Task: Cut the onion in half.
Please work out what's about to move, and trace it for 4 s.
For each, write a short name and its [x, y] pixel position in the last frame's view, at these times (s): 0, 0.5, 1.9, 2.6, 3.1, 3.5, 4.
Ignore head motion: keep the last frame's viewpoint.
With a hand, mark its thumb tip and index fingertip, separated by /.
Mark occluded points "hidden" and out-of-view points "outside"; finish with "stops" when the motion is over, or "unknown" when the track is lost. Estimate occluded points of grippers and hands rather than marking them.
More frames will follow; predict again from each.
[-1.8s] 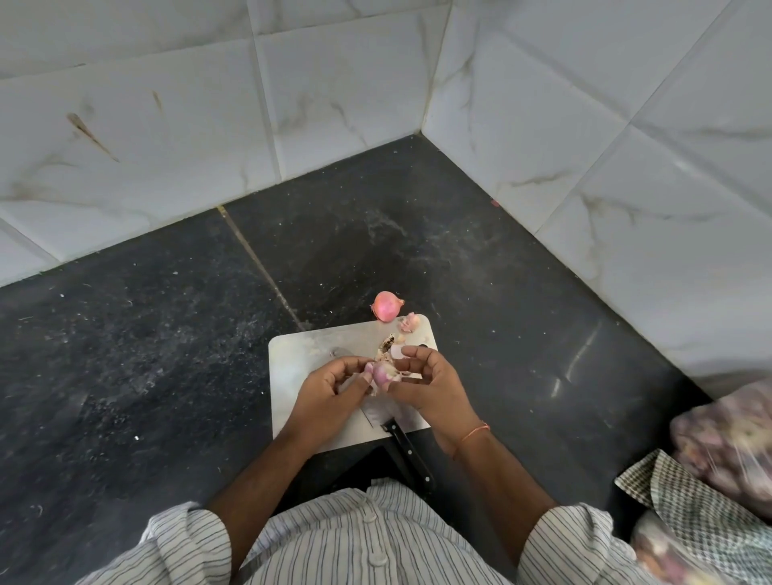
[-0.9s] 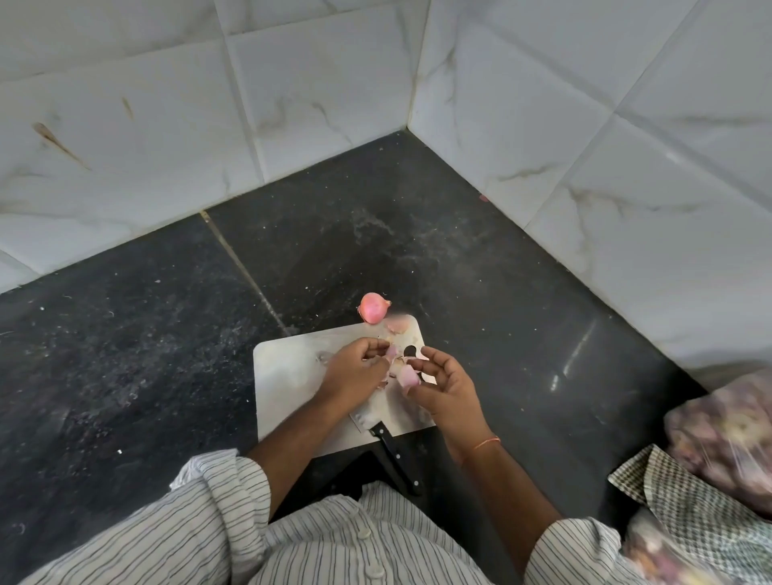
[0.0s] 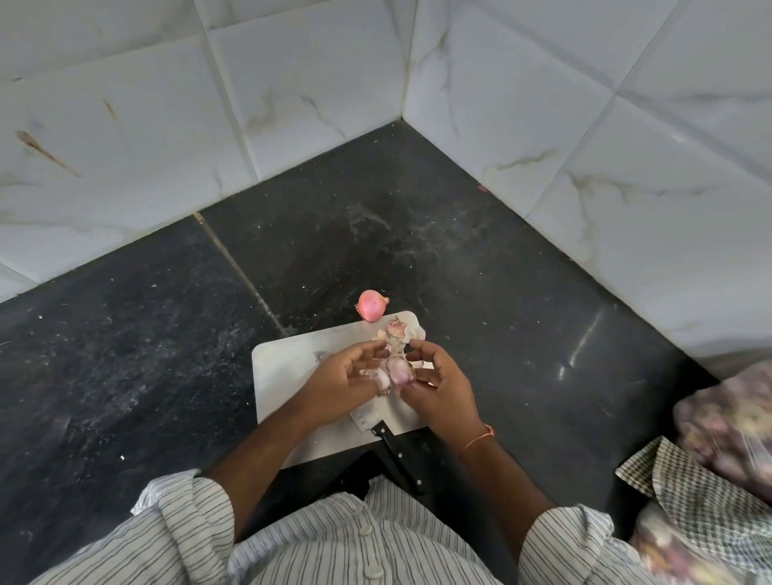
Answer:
small pale peeled onion: [399, 372] [351, 377] hidden [297, 400] stops
pile of onion peels: [399, 337] [399, 337] [399, 337] [394, 341] [388, 353] [400, 349] [397, 351]
left hand: [381, 382]/[384, 344] [354, 394]/[356, 361] [373, 397]/[345, 331] [397, 374]/[382, 338] [391, 365]/[384, 356] [408, 366]/[401, 350] [351, 318]/[358, 310]
right hand: [401, 387]/[409, 346] [357, 390]/[363, 344] [398, 384]/[406, 346] [415, 355]/[399, 308] [400, 358]/[393, 354] [416, 365]/[404, 350] [393, 317]/[381, 288]

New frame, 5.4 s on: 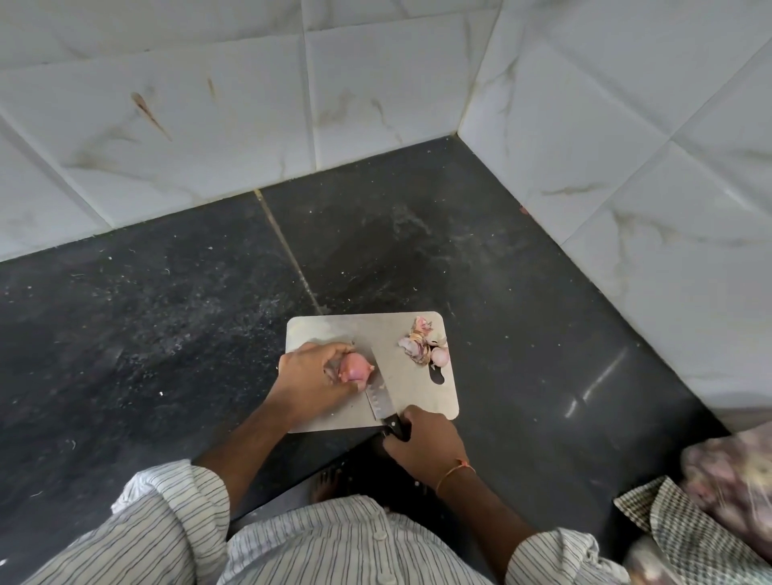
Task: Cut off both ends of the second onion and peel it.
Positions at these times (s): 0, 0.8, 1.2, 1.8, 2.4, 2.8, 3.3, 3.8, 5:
black-handled knife: [386, 414] [404, 400] [396, 401] [386, 388] [391, 397] [391, 399] [404, 407] [393, 399] [389, 402]
right hand: [388, 435]/[405, 436] [412, 426]/[412, 439] [404, 430]/[407, 437] [386, 410]/[393, 423] [393, 429]/[401, 438] [394, 427]/[400, 436] [410, 440]/[417, 451] [396, 426]/[401, 438] [392, 431]/[399, 437]

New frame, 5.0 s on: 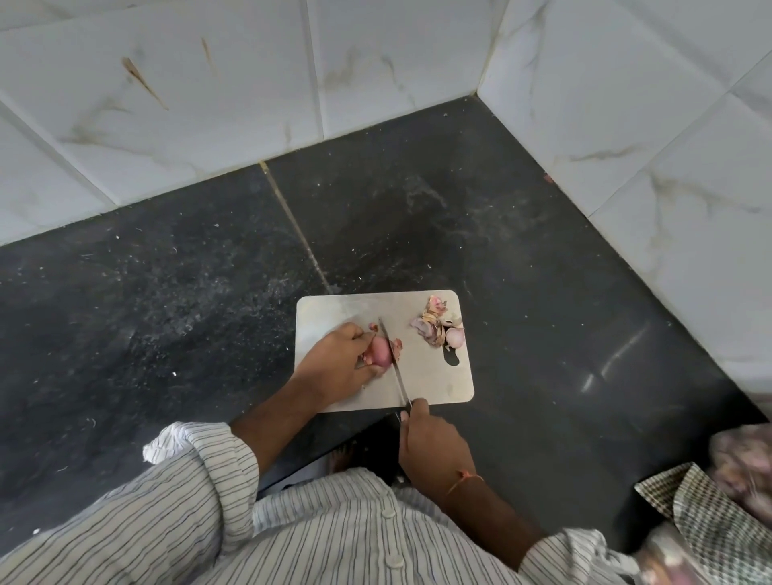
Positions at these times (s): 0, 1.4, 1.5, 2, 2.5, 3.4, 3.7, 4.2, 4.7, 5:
pink-red onion: [380, 351] [379, 357] [379, 357] [380, 352] [375, 351] [352, 386] [368, 362] [376, 351] stops
black-handled knife: [402, 385] [431, 389] [431, 388] [412, 390] [418, 383] [420, 389] [417, 388] stops
left hand: [382, 364]/[372, 329] [387, 376]/[385, 335] [384, 377]/[383, 335] [385, 361]/[381, 326] [378, 369]/[378, 331] [359, 415]/[369, 369] [376, 390]/[372, 344] [378, 371]/[371, 330] stops
right hand: [404, 415]/[411, 421] [432, 419]/[439, 429] [433, 419]/[438, 430] [418, 421]/[422, 432] [424, 417]/[427, 428] [426, 420]/[428, 428] [424, 420]/[429, 431] stops

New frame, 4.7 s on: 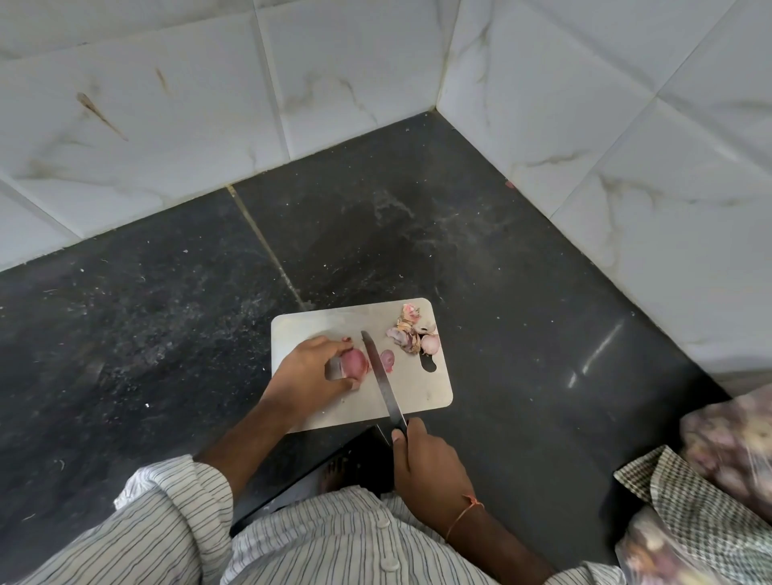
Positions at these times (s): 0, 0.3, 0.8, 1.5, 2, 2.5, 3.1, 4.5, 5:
black-handled knife: [388, 397] [390, 394] [380, 396] [370, 379] [397, 405] [402, 392] [424, 395] [415, 409] [419, 410]
right hand: [396, 428]/[402, 442] [398, 426]/[403, 439] [382, 426]/[388, 436] [371, 409]/[378, 417] [402, 437]/[410, 446] [410, 423]/[416, 433] [440, 431]/[444, 441] [435, 445]/[437, 457] [435, 437]/[439, 457]

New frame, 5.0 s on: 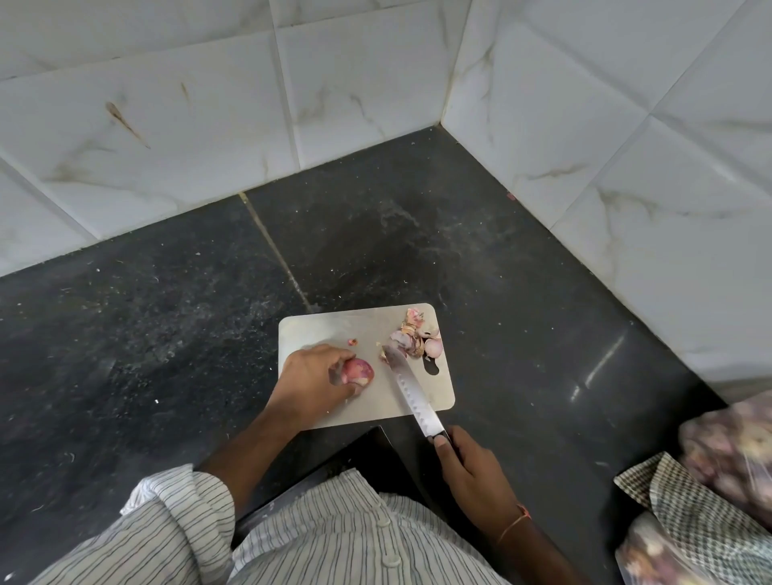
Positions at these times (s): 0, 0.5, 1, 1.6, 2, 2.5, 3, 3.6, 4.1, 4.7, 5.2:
pink-red onion: [357, 373] [360, 375] [375, 377] [372, 375] [378, 378] [376, 379] [372, 375] [373, 373] [395, 369] [392, 370] [400, 355]
black-handled knife: [422, 410] [401, 403] [402, 403] [393, 387] [397, 384] [393, 378] [425, 389] [418, 405] [417, 419] stops
left hand: [361, 391]/[353, 357] [365, 391]/[358, 366] [382, 398]/[375, 374] [379, 395]/[376, 376] [380, 399]/[377, 372] [379, 400]/[375, 370] [372, 394]/[364, 366] [379, 391]/[369, 359] [397, 385]/[391, 356] [393, 392]/[387, 362] [394, 360]/[391, 342]
right hand: [437, 436]/[441, 456] [415, 424]/[418, 447] [411, 429]/[419, 441] [401, 414]/[409, 428] [407, 412]/[415, 425] [403, 401]/[414, 416] [437, 416]/[439, 421] [431, 429]/[435, 396] [400, 372]/[389, 371] [401, 360]/[385, 362] [399, 356]/[394, 349]

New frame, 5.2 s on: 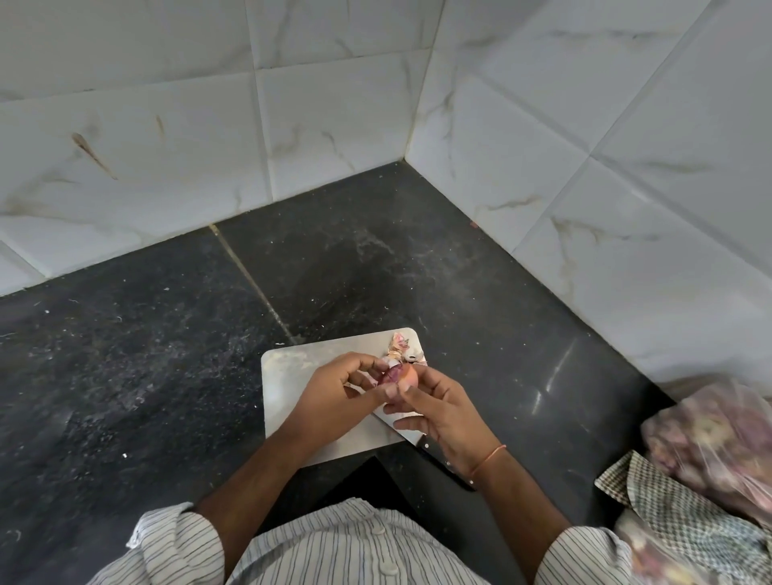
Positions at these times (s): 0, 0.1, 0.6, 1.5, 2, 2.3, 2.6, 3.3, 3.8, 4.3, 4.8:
pink-red onion: [399, 380] [403, 381] [409, 384] [396, 388] [397, 391] [397, 391] [392, 392] [400, 395] [395, 399] stops
left hand: [394, 386]/[389, 367] [397, 388]/[390, 370] [403, 399]/[398, 382] [402, 412]/[387, 392] [407, 403]/[395, 392] [408, 401]/[396, 392] [404, 404]/[390, 398] [407, 411]/[394, 401] [404, 416]/[391, 394] [407, 428]/[394, 409] [406, 430]/[396, 411]
right hand: [400, 381]/[392, 375] [403, 384]/[396, 373] [412, 388]/[402, 373] [408, 384]/[390, 399] [411, 388]/[388, 391] [412, 388]/[390, 391] [407, 387]/[383, 395] [410, 393]/[394, 400] [406, 387]/[386, 398] stops

